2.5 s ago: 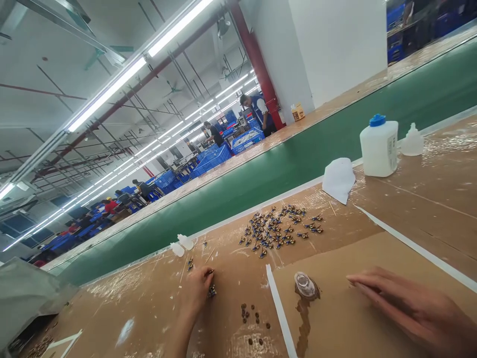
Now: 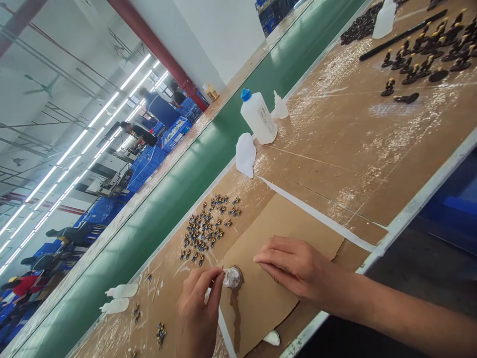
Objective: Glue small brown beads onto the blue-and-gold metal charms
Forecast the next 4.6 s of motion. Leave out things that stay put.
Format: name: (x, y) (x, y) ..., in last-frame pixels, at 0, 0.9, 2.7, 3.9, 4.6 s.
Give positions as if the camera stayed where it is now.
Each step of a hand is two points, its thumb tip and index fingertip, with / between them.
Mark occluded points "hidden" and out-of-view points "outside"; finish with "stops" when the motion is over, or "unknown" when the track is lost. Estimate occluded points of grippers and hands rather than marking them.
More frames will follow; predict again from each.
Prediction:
blue-and-gold metal charm: (224, 271) outside outside outside outside
left hand: (221, 276)/(223, 273) outside outside outside outside
right hand: (265, 264)/(253, 266) (269, 272)/(254, 269) outside outside (273, 295)/(263, 296)

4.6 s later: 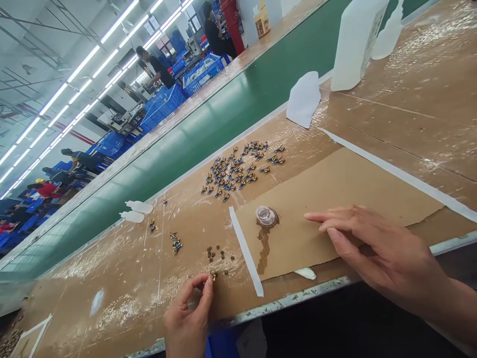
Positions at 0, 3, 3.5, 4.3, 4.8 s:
blue-and-gold metal charm: (213, 276) outside outside (211, 209) (212, 204)
right hand: (332, 235)/(322, 232) outside (291, 355)/(280, 356) (314, 227)/(303, 219) (318, 235)/(307, 228)

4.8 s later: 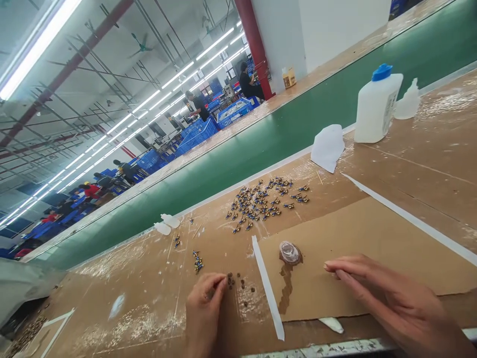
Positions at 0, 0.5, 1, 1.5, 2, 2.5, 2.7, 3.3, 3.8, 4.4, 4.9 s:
blue-and-gold metal charm: (198, 267) (198, 267) (198, 267) (198, 267) (198, 267) (198, 267) (199, 266) (198, 281) (217, 282) (259, 268) (283, 250)
left hand: (226, 281)/(228, 282) (230, 291)/(232, 287) (228, 317)/(233, 305) (227, 325)/(231, 306) (230, 322)/(234, 305) (196, 271)/(197, 267) (199, 271)/(200, 268) (202, 282)/(200, 269) (216, 273)/(212, 270) (256, 269)/(246, 264) (278, 252)/(265, 248)
right hand: (344, 280)/(332, 270) (340, 281)/(326, 270) (339, 278)/(326, 271) (337, 279)/(324, 271) (335, 279)/(325, 273) (341, 282)/(328, 270) (341, 282)/(328, 269) (341, 280)/(328, 270) (342, 280)/(331, 271) (352, 275)/(335, 269) (360, 273)/(342, 267)

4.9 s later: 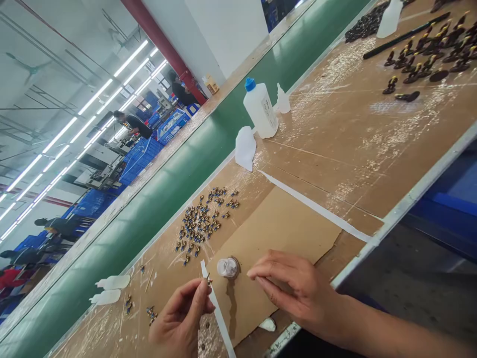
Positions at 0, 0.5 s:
blue-and-gold metal charm: (209, 282) (194, 292)
left hand: (207, 284)/(203, 280) (195, 294)/(189, 289)

